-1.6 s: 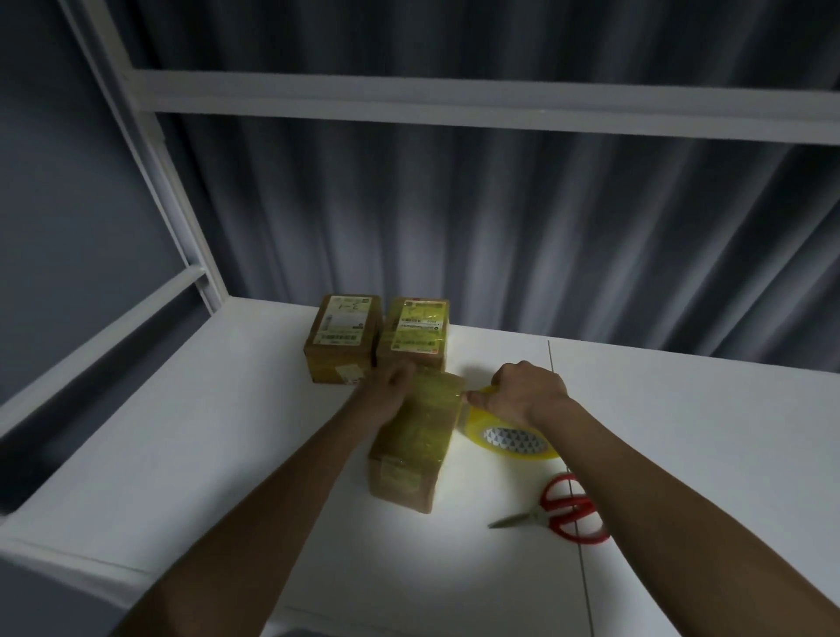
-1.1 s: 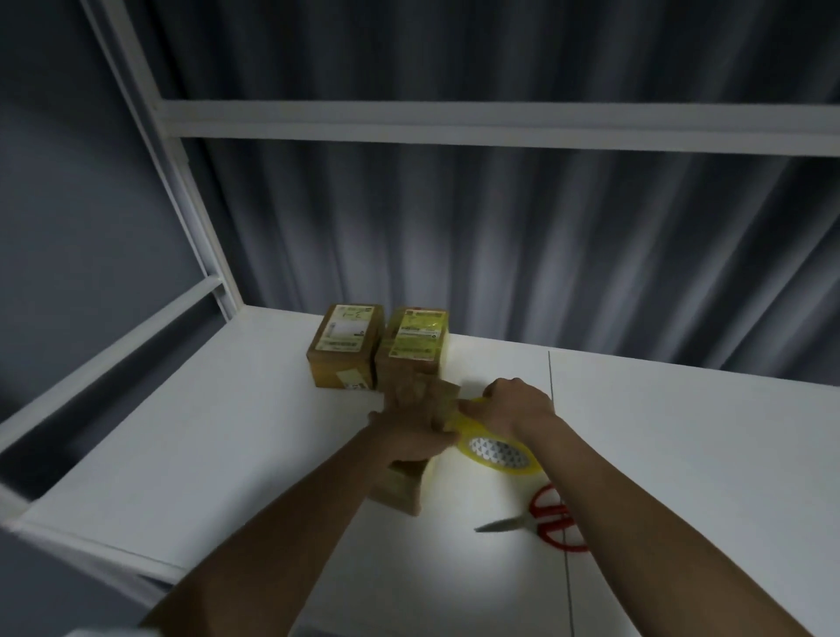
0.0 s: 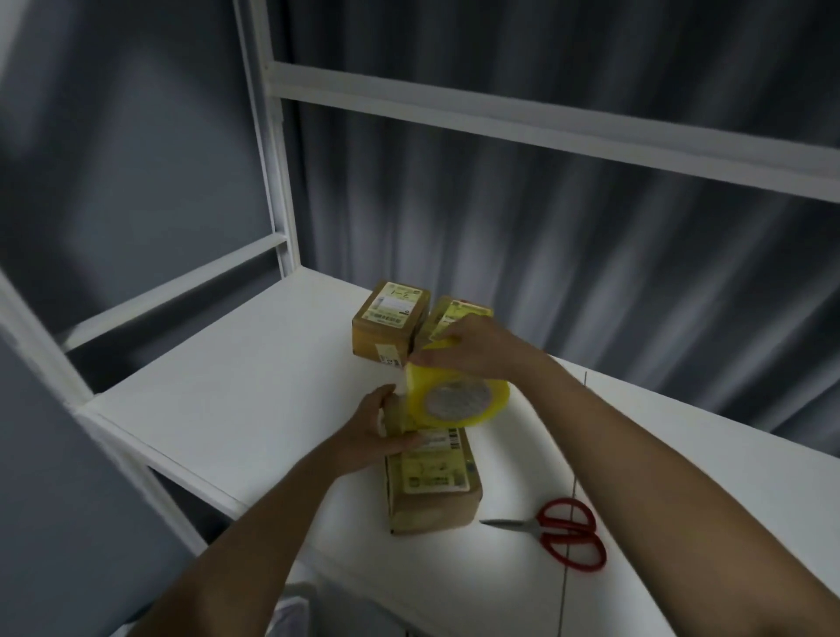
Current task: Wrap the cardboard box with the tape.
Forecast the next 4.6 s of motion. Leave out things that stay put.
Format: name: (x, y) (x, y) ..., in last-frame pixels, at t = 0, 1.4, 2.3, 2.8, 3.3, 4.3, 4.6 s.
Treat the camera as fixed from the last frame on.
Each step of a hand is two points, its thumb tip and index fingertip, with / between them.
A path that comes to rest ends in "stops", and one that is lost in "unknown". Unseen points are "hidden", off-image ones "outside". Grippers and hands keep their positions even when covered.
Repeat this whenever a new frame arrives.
tape-wrapped cardboard box: (430, 470) (432, 467) (400, 471) (391, 470) (390, 469) (433, 485) (435, 490)
yellow tape roll: (455, 389) (527, 405) (533, 423) (501, 459) (510, 456) (500, 415) (570, 464)
left hand: (425, 440)/(400, 386) (453, 430)/(425, 371) (428, 450)/(395, 380) (417, 428)/(410, 386) (420, 440)/(399, 385) (452, 464)/(417, 389) (450, 470)/(426, 397)
right hand: (414, 353)/(426, 348) (491, 358)/(517, 377) (471, 391)/(494, 392) (443, 426)/(476, 412) (483, 416)/(499, 431) (464, 369)/(482, 382) (505, 441)/(528, 420)

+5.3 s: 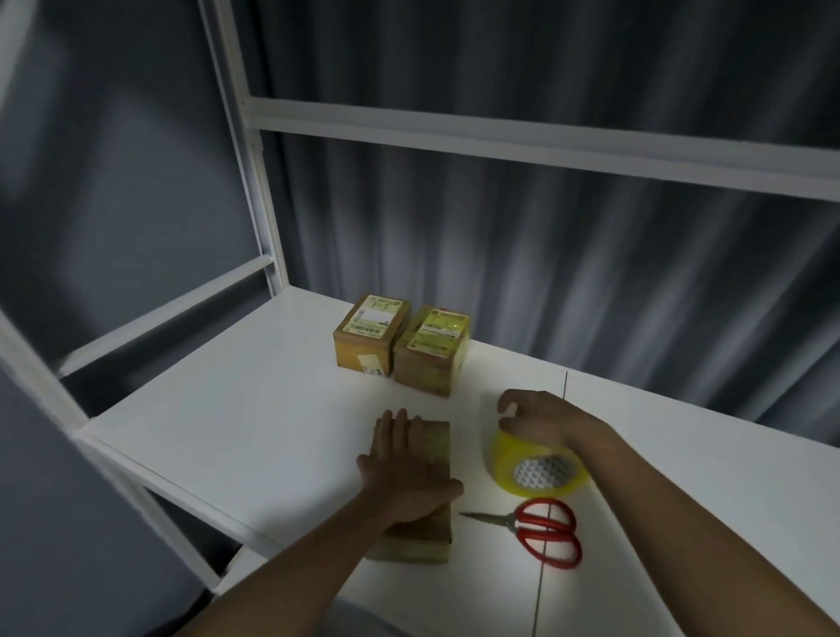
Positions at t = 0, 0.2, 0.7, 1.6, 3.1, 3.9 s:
tape-wrapped cardboard box: (411, 493) (413, 488) (409, 476) (406, 477) (405, 468) (410, 469)
yellow tape roll: (539, 461) (541, 462) (486, 404) (530, 469) (484, 418) (529, 473)
left hand: (456, 480)/(414, 409) (455, 468)/(419, 403) (401, 441)/(387, 390) (437, 444)/(424, 396) (401, 430)/(399, 389) (426, 427)/(407, 394)
right hand: (495, 422)/(503, 412) (507, 422)/(534, 442) (437, 367)/(449, 355) (469, 446)/(505, 421) (441, 378)/(453, 369) (473, 444)/(489, 423)

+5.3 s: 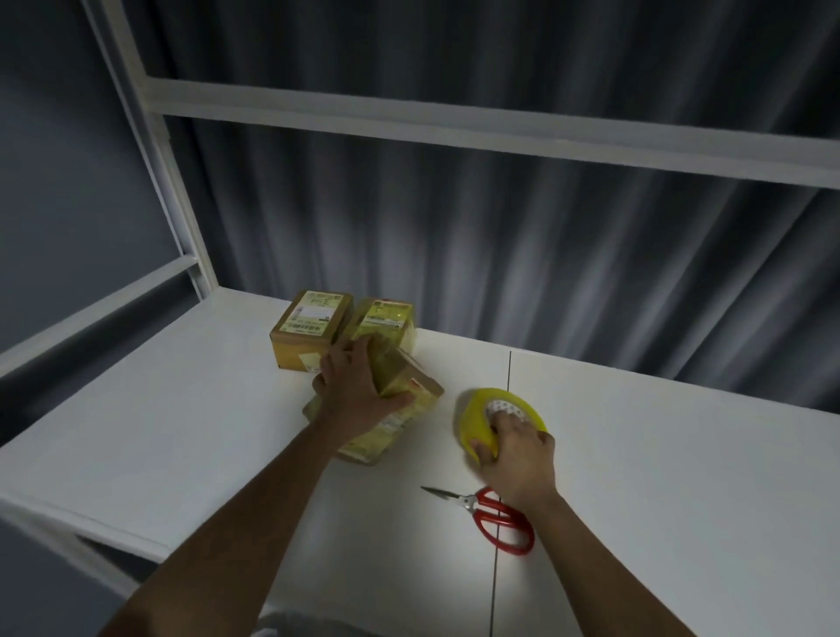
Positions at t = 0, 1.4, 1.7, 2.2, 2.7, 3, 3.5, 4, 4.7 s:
tape-wrapped cardboard box: (374, 401) (354, 399) (350, 394) (336, 394) (333, 393) (332, 394) (293, 380) (310, 403) (306, 378)
yellow tape roll: (501, 426) (513, 450) (505, 444) (499, 443) (494, 443) stops
red-handled scissors: (486, 510) (500, 412) (477, 408) (494, 393) (471, 394) (448, 407) (447, 422) (427, 498) (427, 498)
left hand: (412, 392)/(359, 331) (409, 392)/(353, 336) (402, 397)/(353, 336) (391, 393)/(339, 335) (391, 403)/(337, 341) (390, 404)/(336, 339) (354, 370)/(291, 318) (348, 375)/(287, 322) (314, 320)/(282, 310)
right hand: (477, 438)/(491, 416) (501, 424)/(498, 376) (480, 435)/(474, 387) (488, 414)/(489, 362) (474, 429)/(464, 372) (459, 436)/(442, 392) (449, 420)/(456, 394) (415, 397)/(425, 372) (400, 313)/(418, 293)

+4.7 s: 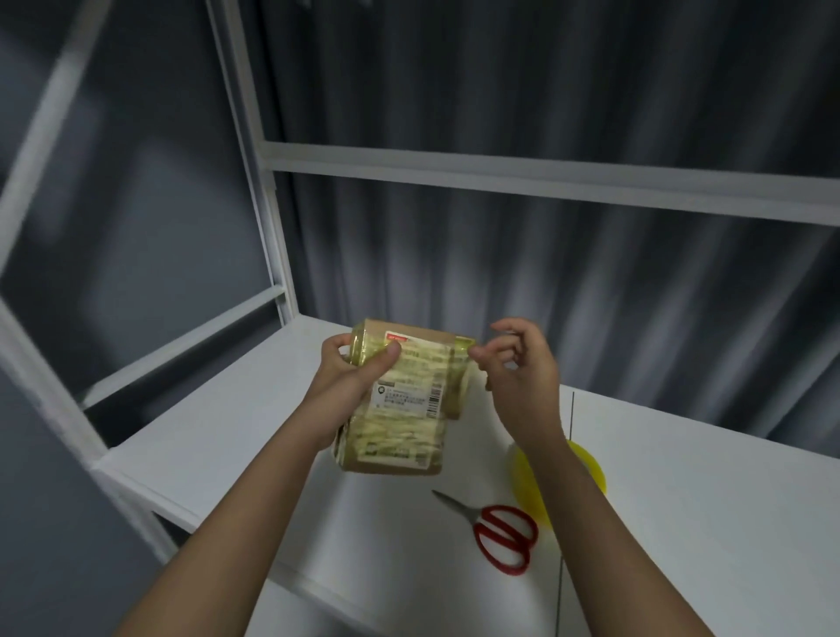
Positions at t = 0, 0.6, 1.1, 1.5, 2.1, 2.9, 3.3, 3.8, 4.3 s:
tape-wrapped cardboard box: (398, 397) (429, 387) (421, 401) (425, 398) (447, 399) (414, 476) stops
yellow tape roll: (559, 482) (559, 482) (559, 482) (559, 482) (559, 482) (554, 474) (553, 449) (543, 423) (491, 468)
left hand: (399, 347)/(368, 336) (432, 321)/(392, 329) (422, 336)/(394, 337) (427, 326)/(400, 329) (447, 323)/(424, 321) (399, 407)/(392, 442) (464, 392)/(462, 360) (494, 370)/(488, 379) (369, 431)/(366, 443)
right hand: (474, 345)/(493, 328) (445, 359)/(444, 314) (489, 338)/(431, 354) (408, 404)/(453, 327) (478, 366)/(459, 354) (522, 503)/(533, 460) (547, 483)/(545, 453) (544, 442)/(544, 417) (437, 419)/(471, 420)

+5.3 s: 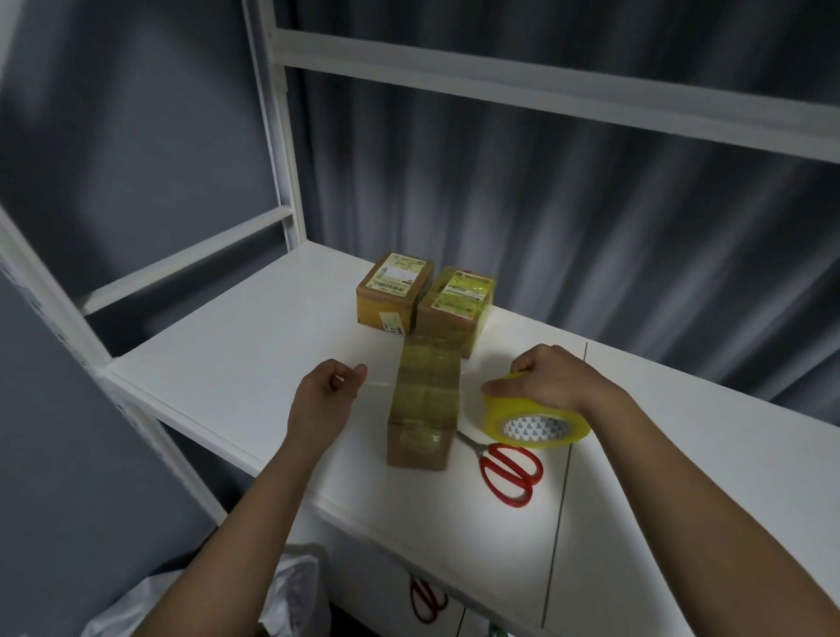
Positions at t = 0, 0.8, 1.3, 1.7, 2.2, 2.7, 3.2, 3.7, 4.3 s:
tape-wrapped cardboard box: (424, 405) (424, 405) (424, 405) (427, 402) (427, 400) (412, 395) (366, 424) (366, 415) (372, 414)
yellow tape roll: (537, 414) (526, 424) (518, 430) (515, 427) (521, 426) (503, 408) (373, 381) (504, 425) (502, 431)
left hand: (363, 363)/(353, 389) (367, 383)/(356, 408) (371, 417)/(361, 421) (415, 396)/(401, 366) (481, 403)/(459, 360) (444, 424)/(432, 369) (364, 442)/(340, 356) (354, 446)/(352, 372) (363, 426)/(381, 408)
right hand: (482, 379)/(507, 388) (471, 393)/(494, 389) (459, 400)/(487, 398) (458, 400)/(484, 394) (464, 396)/(494, 396) (477, 359)/(488, 373) (355, 336)/(368, 334) (442, 403)/(485, 400) (437, 416)/(477, 394)

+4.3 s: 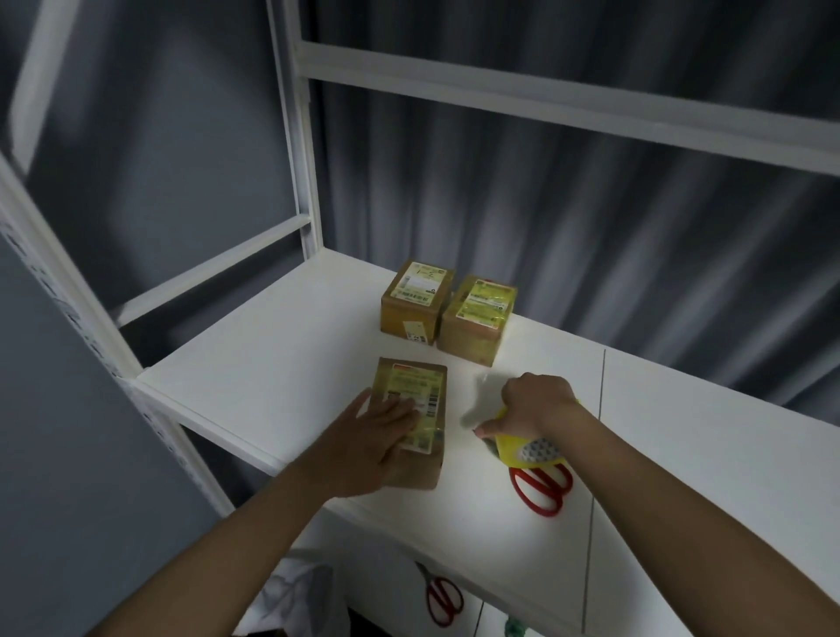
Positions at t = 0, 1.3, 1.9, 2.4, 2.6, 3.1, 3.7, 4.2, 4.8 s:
tape-wrapped cardboard box: (408, 423) (430, 405) (418, 404) (414, 400) (418, 400) (414, 401) (416, 403) (414, 404) (400, 400)
yellow tape roll: (535, 439) (533, 401) (505, 395) (499, 408) (507, 370) (539, 427) (540, 429) (543, 432) (469, 386)
left hand: (405, 436)/(417, 417) (444, 421)/(403, 360) (430, 423)/(425, 362) (421, 424)/(417, 363) (429, 418)/(421, 361) (420, 421)/(420, 361) (427, 404)/(433, 389) (456, 439)/(453, 379) (407, 435)/(385, 362)
right hand: (472, 425)/(508, 402) (494, 366)/(497, 362) (458, 360)/(461, 351) (479, 375)/(488, 386) (464, 330)/(475, 332) (488, 398)/(507, 402) (485, 402)/(505, 395) (486, 402)/(511, 394) (419, 356)/(422, 352)

